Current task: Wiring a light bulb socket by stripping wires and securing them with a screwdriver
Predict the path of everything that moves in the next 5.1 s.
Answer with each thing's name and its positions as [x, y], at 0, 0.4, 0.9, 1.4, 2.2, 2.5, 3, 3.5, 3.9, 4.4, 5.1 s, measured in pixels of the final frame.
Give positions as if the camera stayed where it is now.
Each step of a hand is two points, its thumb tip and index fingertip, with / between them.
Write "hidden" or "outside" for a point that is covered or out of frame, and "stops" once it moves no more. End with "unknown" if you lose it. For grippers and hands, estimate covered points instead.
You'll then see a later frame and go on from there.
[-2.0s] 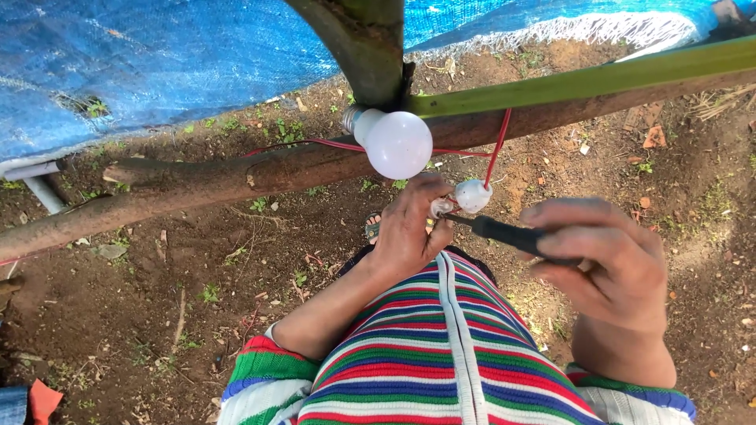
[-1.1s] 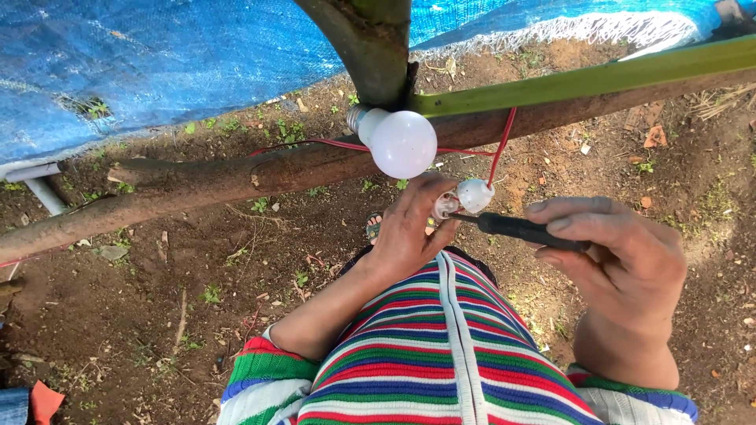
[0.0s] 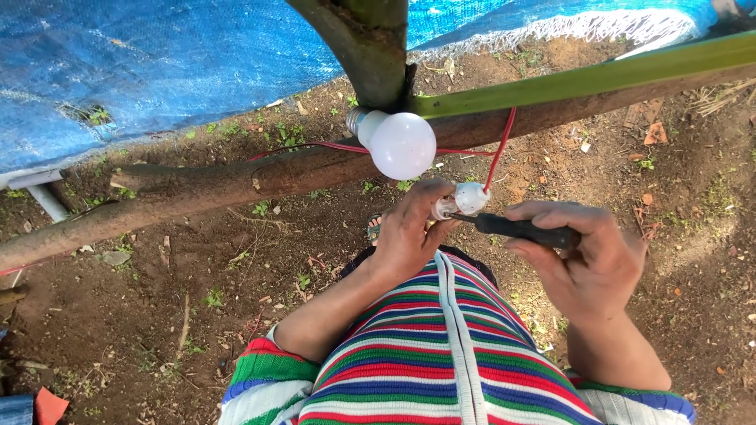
black-handled screwdriver: [515, 229] [519, 252] [520, 247] [521, 246] [519, 248] [518, 247] [520, 247] [526, 249] [600, 265] [522, 224] [539, 220]
white bulb socket body: [444, 209] [447, 217] [447, 217] [449, 219] [448, 220] [446, 220] [448, 222] [451, 223] [452, 227] stops
white socket cap: [471, 197] [477, 205] [478, 208] [479, 211] [478, 213] [475, 211] [476, 212] stops
left hand: [453, 219]/[449, 189] [463, 233]/[453, 197] [463, 234]/[459, 195] [464, 236]/[461, 197] [460, 235]/[459, 200] [459, 232]/[457, 200] [461, 233]/[456, 200] [464, 235]/[461, 203] [471, 247]/[460, 205] [460, 250]/[446, 211] [461, 242]/[455, 210]
right hand: [512, 246]/[549, 222] [519, 285]/[535, 257] [527, 274]/[540, 245] [527, 271]/[542, 243] [519, 270]/[545, 245] [516, 264]/[543, 242] [518, 259]/[547, 242] [519, 260]/[551, 241] [618, 270]/[638, 262] [497, 227]/[498, 198] [514, 218]/[515, 197]

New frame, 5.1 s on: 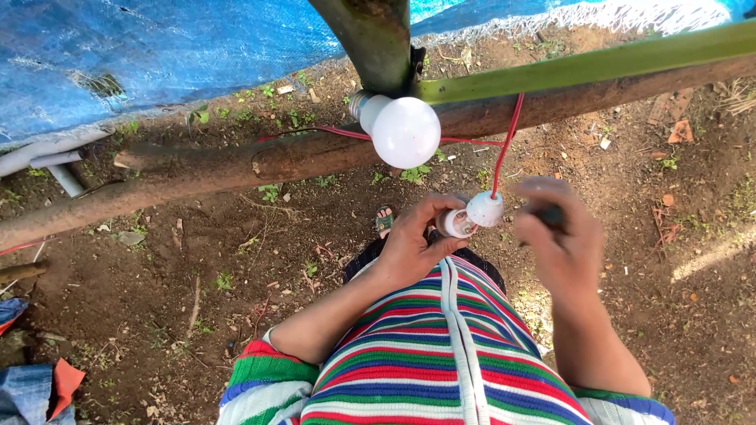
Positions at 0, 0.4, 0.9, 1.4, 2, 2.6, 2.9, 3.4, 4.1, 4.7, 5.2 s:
black-handled screwdriver: [547, 217] [603, 284] [545, 251] [545, 240] [554, 247] [539, 257] [535, 258] [525, 257] [503, 254] [525, 216] [500, 226]
right hand: [521, 214]/[523, 193] [647, 337]/[626, 283] [572, 294]/[573, 258] [556, 261]/[571, 238] [567, 268]/[589, 248] [541, 280]/[571, 265] [537, 282]/[566, 266] [527, 279]/[552, 267] [513, 295]/[528, 290] [496, 217]/[492, 184] [495, 210]/[483, 190]

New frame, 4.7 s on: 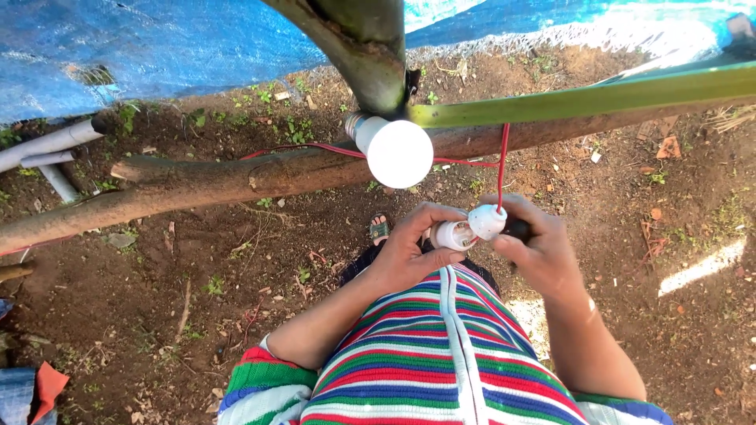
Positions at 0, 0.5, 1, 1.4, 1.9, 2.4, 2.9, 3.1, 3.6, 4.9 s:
black-handled screwdriver: [516, 231] [492, 240] [494, 227] [498, 232] [502, 232] [500, 226] [493, 233] [497, 230] [506, 227] [442, 187]
white bulb socket body: [452, 235] [449, 233] [451, 232] [455, 250] [457, 241] [453, 239] [450, 239] [451, 238] [426, 234] [425, 231]
white socket cap: [487, 221] [481, 212] [475, 221] [476, 233] [478, 226] [477, 229] [475, 232] [478, 231] [451, 227] [449, 224]
red electrical wire: [502, 162] [504, 159] [492, 159] [495, 164] [495, 161] [497, 162] [497, 163] [501, 163] [480, 164] [385, 134]
left hand: [457, 254]/[456, 219] [455, 253]/[445, 216] [463, 250]/[455, 218] [455, 233]/[468, 219] [461, 241]/[463, 199] [462, 249]/[462, 198] [464, 257]/[456, 192] [465, 256]/[456, 192] [440, 251]/[430, 189] [438, 253]/[440, 209]
right hand: [489, 232]/[485, 199] [488, 225]/[476, 204] [483, 231]/[468, 211] [483, 243]/[460, 217] [489, 250]/[465, 208] [470, 255]/[470, 214] [491, 259]/[459, 204] [470, 259]/[462, 218] [467, 235]/[493, 192] [390, 164]/[427, 120]

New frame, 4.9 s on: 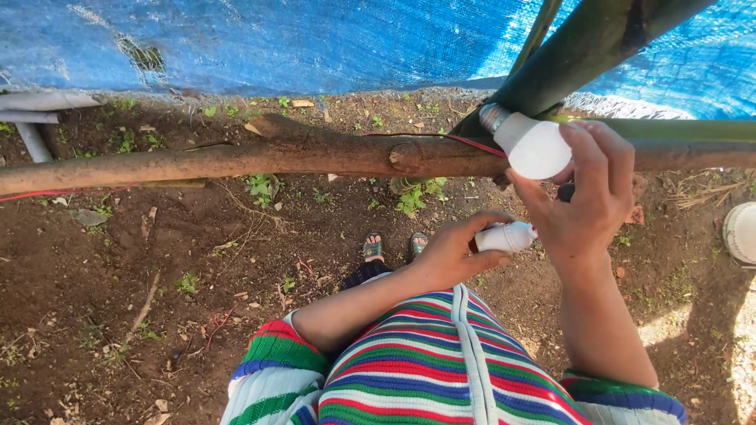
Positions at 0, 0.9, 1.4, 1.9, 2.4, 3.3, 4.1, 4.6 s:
black-handled screwdriver: [566, 191] [557, 187] [555, 256] [554, 253] [553, 249] [564, 251] [574, 248] [569, 255]
white bulb socket body: [494, 240] [496, 241] [512, 256] [524, 246] [520, 241] [537, 245] [549, 247] [542, 254]
white socket cap: [520, 236] [521, 238] [538, 246] [547, 240] [544, 236] [555, 240] [568, 237] [565, 245]
red electrical wire: [478, 145] [476, 144] [578, 184] [583, 183] [575, 180] [580, 182] [583, 180] [580, 196]
left hand: [507, 261]/[510, 221] [511, 263]/[512, 223] [514, 261]/[519, 209] [528, 264]/[523, 202] [516, 261]/[511, 227] [535, 265]/[530, 231] [591, 314]/[621, 235] [664, 186]/[550, 170]
right hand: [513, 166]/[566, 132] [497, 169]/[555, 122] [545, 262]/[541, 213] [519, 257]/[519, 230] [527, 254]/[520, 226] [530, 262]/[528, 228] [545, 248]/[538, 220] [539, 256]/[532, 235]

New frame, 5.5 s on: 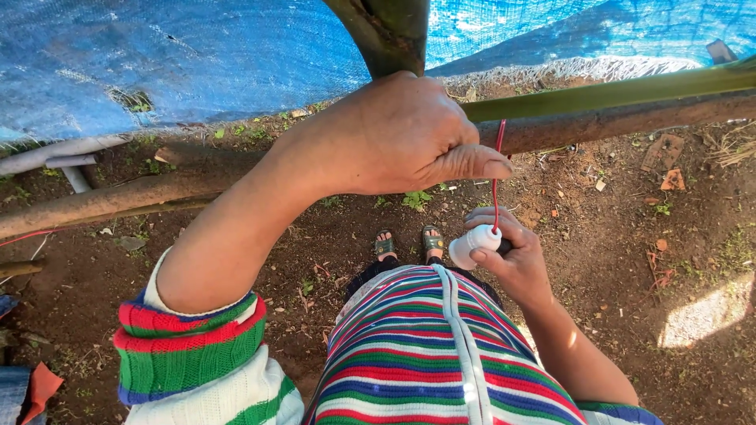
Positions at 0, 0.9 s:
black-handled screwdriver: [504, 247] [560, 241]
white bulb socket body: [468, 250] [462, 165]
white socket cap: [487, 238] [480, 163]
red electrical wire: [495, 183] [500, 148]
left hand: [506, 172]/[422, 169] [473, 373]/[521, 311]
right hand: [469, 252]/[466, 231] [525, 234]/[521, 210]

